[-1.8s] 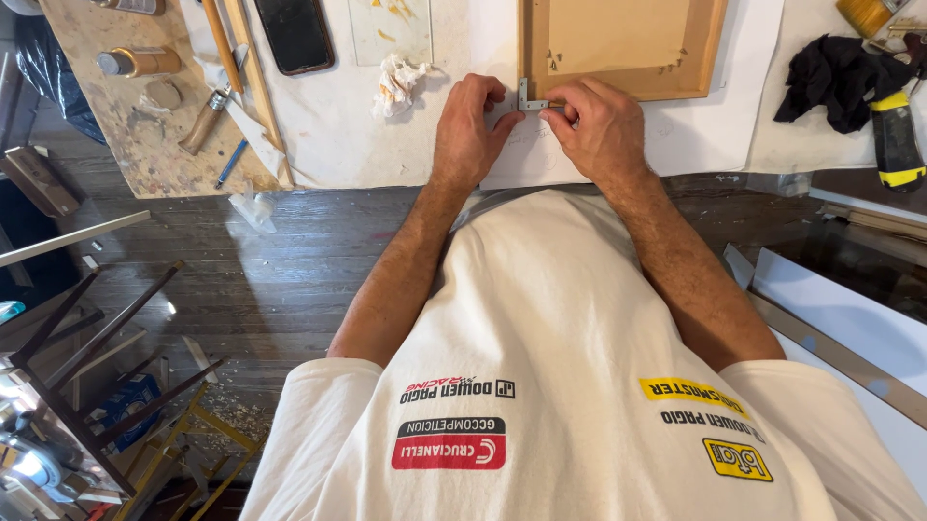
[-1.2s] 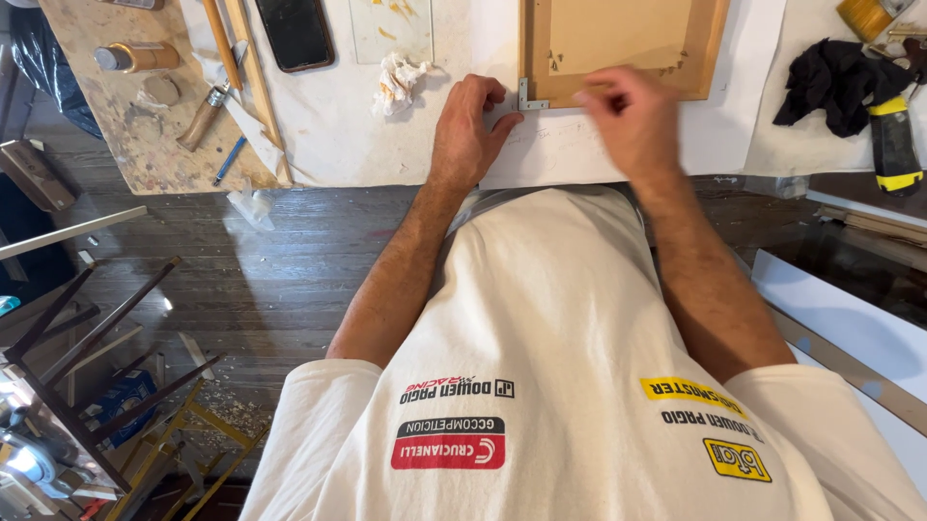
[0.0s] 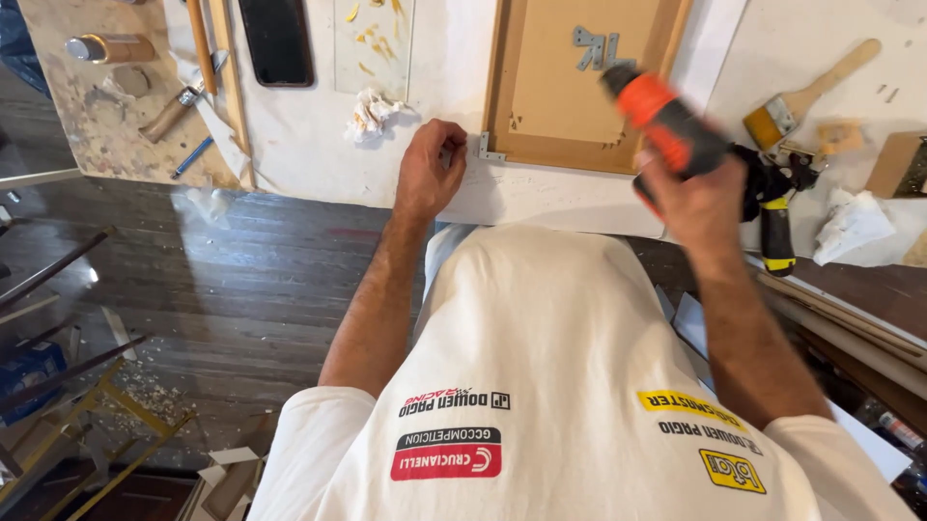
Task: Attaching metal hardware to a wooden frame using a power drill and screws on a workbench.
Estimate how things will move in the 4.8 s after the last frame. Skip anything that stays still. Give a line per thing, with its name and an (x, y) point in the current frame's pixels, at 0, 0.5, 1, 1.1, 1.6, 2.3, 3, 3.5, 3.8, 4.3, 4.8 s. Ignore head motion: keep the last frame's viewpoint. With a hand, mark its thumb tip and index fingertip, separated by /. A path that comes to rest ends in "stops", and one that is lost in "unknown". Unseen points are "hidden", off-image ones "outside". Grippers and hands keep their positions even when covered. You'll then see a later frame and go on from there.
orange and black cordless drill: (669, 127) (553, 182) (620, 177) (644, 167) (672, 173) (686, 203) (684, 214) (641, 252) (627, 258) (635, 232) (615, 238)
small screw: hidden hidden hidden hidden hidden hidden (568, 134) (552, 148) (530, 178) (550, 152) (539, 153)
left hand: (462, 150)/(462, 138) (462, 150)/(463, 138) (480, 141)/(481, 132) (499, 142)/(502, 132) (575, 146)/(594, 121) (544, 132)/(550, 130) (562, 136)/(575, 137) (546, 150)/(555, 157) (525, 181)/(531, 187) (473, 177)/(467, 131) (481, 163)/(476, 125)
right hand: (659, 146)/(674, 120) (573, 204)/(561, 162) (590, 206)/(605, 184) (610, 195)/(615, 180) (639, 197)/(639, 176) (644, 222)/(655, 209) (635, 221)/(666, 242) (639, 215)/(634, 202) (618, 235)/(607, 228) (600, 232)/(617, 240) (584, 233)/(604, 249)

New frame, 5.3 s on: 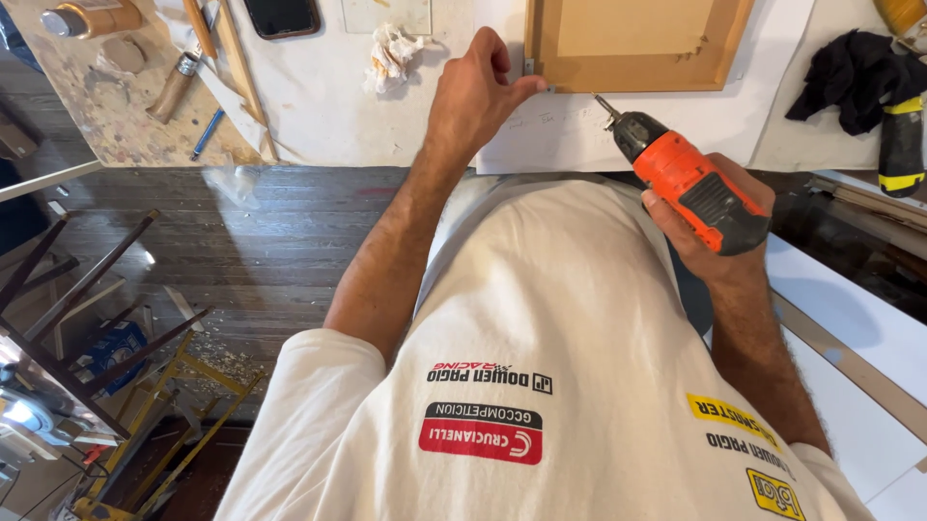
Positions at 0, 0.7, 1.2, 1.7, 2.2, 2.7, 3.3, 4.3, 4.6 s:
orange and black cordless drill: (692, 185) (656, 171) (581, 153) (565, 144) (558, 140) (561, 139) (558, 134) (583, 118) (582, 118)
L-shaped metal corner bracket: (533, 80) (535, 75) (526, 57) (525, 49) (525, 46) (526, 47) stops
small screw: (595, 95) (563, 84) (531, 71) (527, 53) (526, 48) (525, 49) (525, 49) hidden hidden
right hand: (652, 189)/(675, 194) (623, 180)/(648, 170) (598, 166)/(593, 135) (582, 162)/(581, 129) (567, 153)/(579, 128) (566, 155)/(578, 127) (568, 163)/(580, 130) (588, 146)/(604, 124) (586, 142)/(602, 123)

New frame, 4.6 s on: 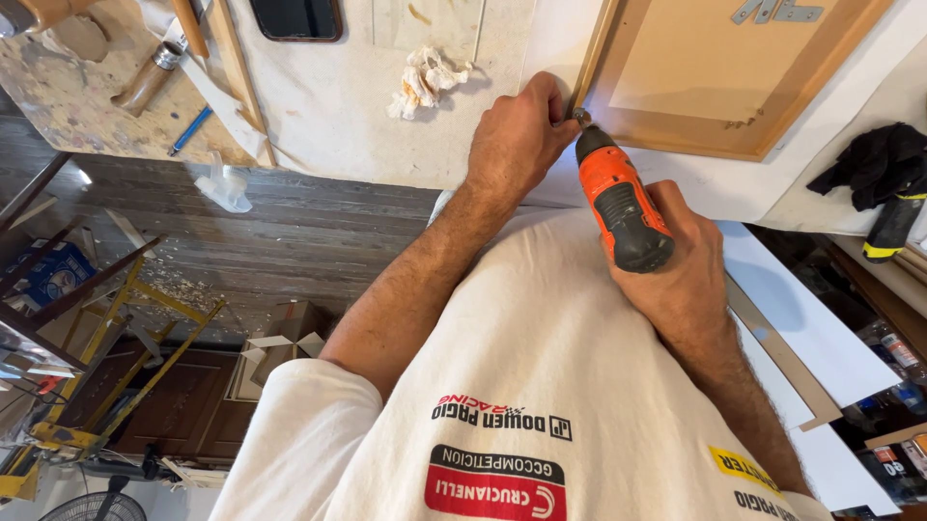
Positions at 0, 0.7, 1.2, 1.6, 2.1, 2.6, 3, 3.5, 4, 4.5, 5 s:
orange and black cordless drill: (623, 201) (619, 197) (866, 227) (838, 246) (822, 247) (814, 260) (800, 242) (746, 281) (723, 271) (751, 283) (749, 286)
L-shaped metal corner bracket: (581, 117) (580, 118) (580, 139) (578, 140) stops
left hand: (570, 125)/(549, 120) (569, 126)/(549, 121) (584, 131)/(559, 121) (587, 133)/(599, 118) (582, 129)/(577, 130) (510, 146)/(491, 115) (499, 163)/(490, 142) (676, 244)/(670, 244) (668, 243)/(670, 251) (613, 204)/(625, 218) (628, 212)/(632, 227)
right hand: (623, 226)/(643, 214) (617, 215)/(642, 207) (790, 233)/(801, 216) (783, 250)/(785, 261) (768, 254)/(774, 270) (763, 266)/(774, 274) (748, 253)/(745, 265) (715, 276)/(744, 277) (715, 272)/(734, 263) (711, 282)/(730, 282) (709, 287)/(726, 284)

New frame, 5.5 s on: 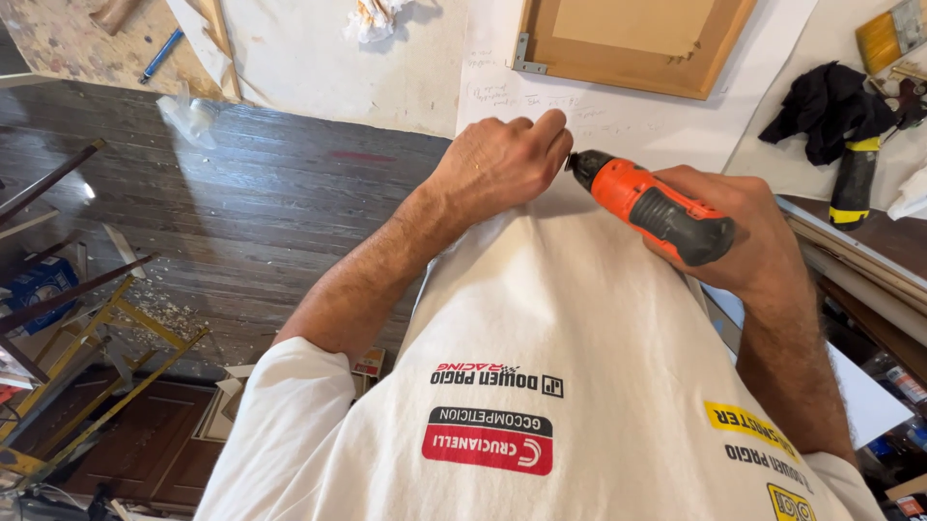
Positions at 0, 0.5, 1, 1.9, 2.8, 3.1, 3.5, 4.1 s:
orange and black cordless drill: (649, 205) (633, 168) (671, 145) (671, 157) (670, 151) (661, 154) (667, 160) (664, 162)
L-shaped metal corner bracket: (523, 61) (523, 61) (536, 64) (537, 66) (523, 63) (541, 69) (541, 68) (528, 59)
left hand: (542, 136)/(541, 151) (526, 103)/(526, 104) (532, 67)/(530, 58) (538, 64)/(529, 65) (488, 95)/(470, 66) (534, 71)/(538, 60) (539, 69)/(536, 64) (498, 93)/(479, 86)
right hand: (664, 221)/(648, 190) (632, 189)/(628, 164) (648, 167)/(665, 162) (650, 178)/(664, 173) (647, 174)/(664, 170) (641, 178)/(658, 168) (645, 182)/(662, 176) (646, 187)/(659, 175)

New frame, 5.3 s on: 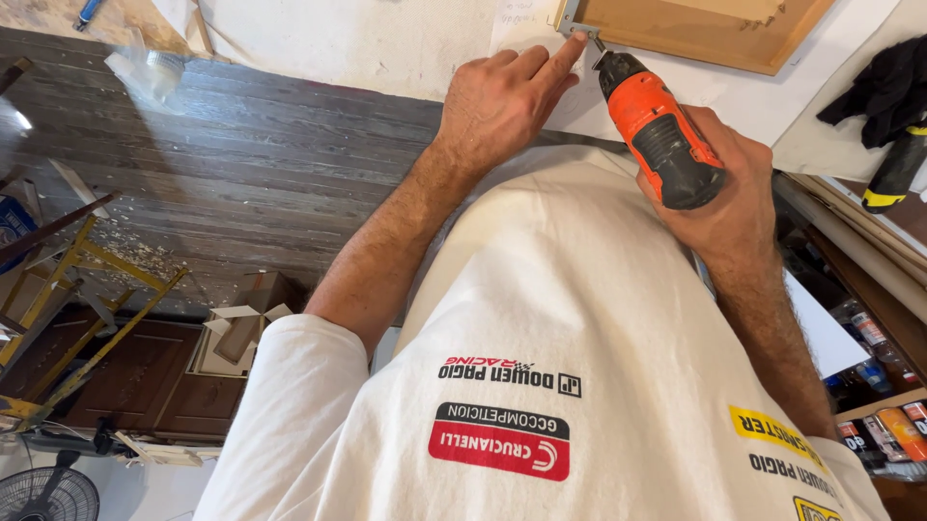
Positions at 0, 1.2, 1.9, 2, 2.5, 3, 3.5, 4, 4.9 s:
orange and black cordless drill: (660, 130) (672, 105) (664, 92) (665, 92) (669, 92) (661, 89) (647, 89) (827, 121) (762, 168)
left hand: (573, 75)/(579, 35) (565, 71)/(566, 34) (561, 69)/(563, 31) (561, 68)/(564, 31) (557, 66)/(569, 28) (555, 62)/(562, 28) (557, 61)/(559, 25) (699, 93)/(717, 56) (701, 104)/(687, 118)
right hand: (649, 166)/(664, 123) (664, 141)/(675, 115) (652, 133)/(677, 101) (650, 132)/(672, 97) (657, 134)/(682, 125) (654, 133)/(688, 114) (648, 134)/(662, 89) (759, 139)/(757, 116) (709, 174)/(705, 178)

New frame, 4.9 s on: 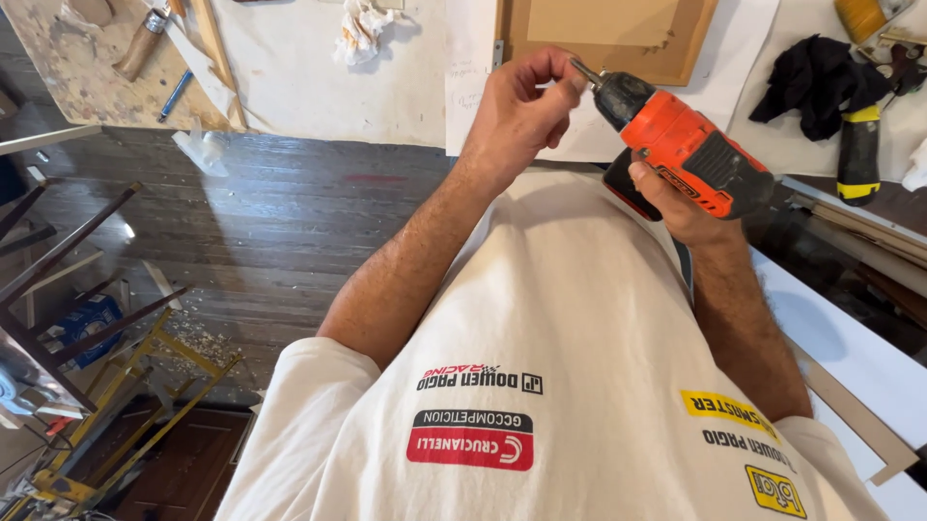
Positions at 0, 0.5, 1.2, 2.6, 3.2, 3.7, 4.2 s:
orange and black cordless drill: (684, 149) (674, 158) (639, 164) (539, 131) (532, 122) (527, 122) (523, 119)
left hand: (577, 81)/(571, 95) (518, 76)/(512, 79) (499, 80)/(493, 81) (495, 70)/(467, 43) stops
right hand: (639, 162)/(638, 167) (633, 167)/(644, 178) (603, 170)/(611, 168) (555, 146)/(556, 127) (542, 144)/(551, 120) (541, 139)/(551, 120) (526, 133)/(548, 118)

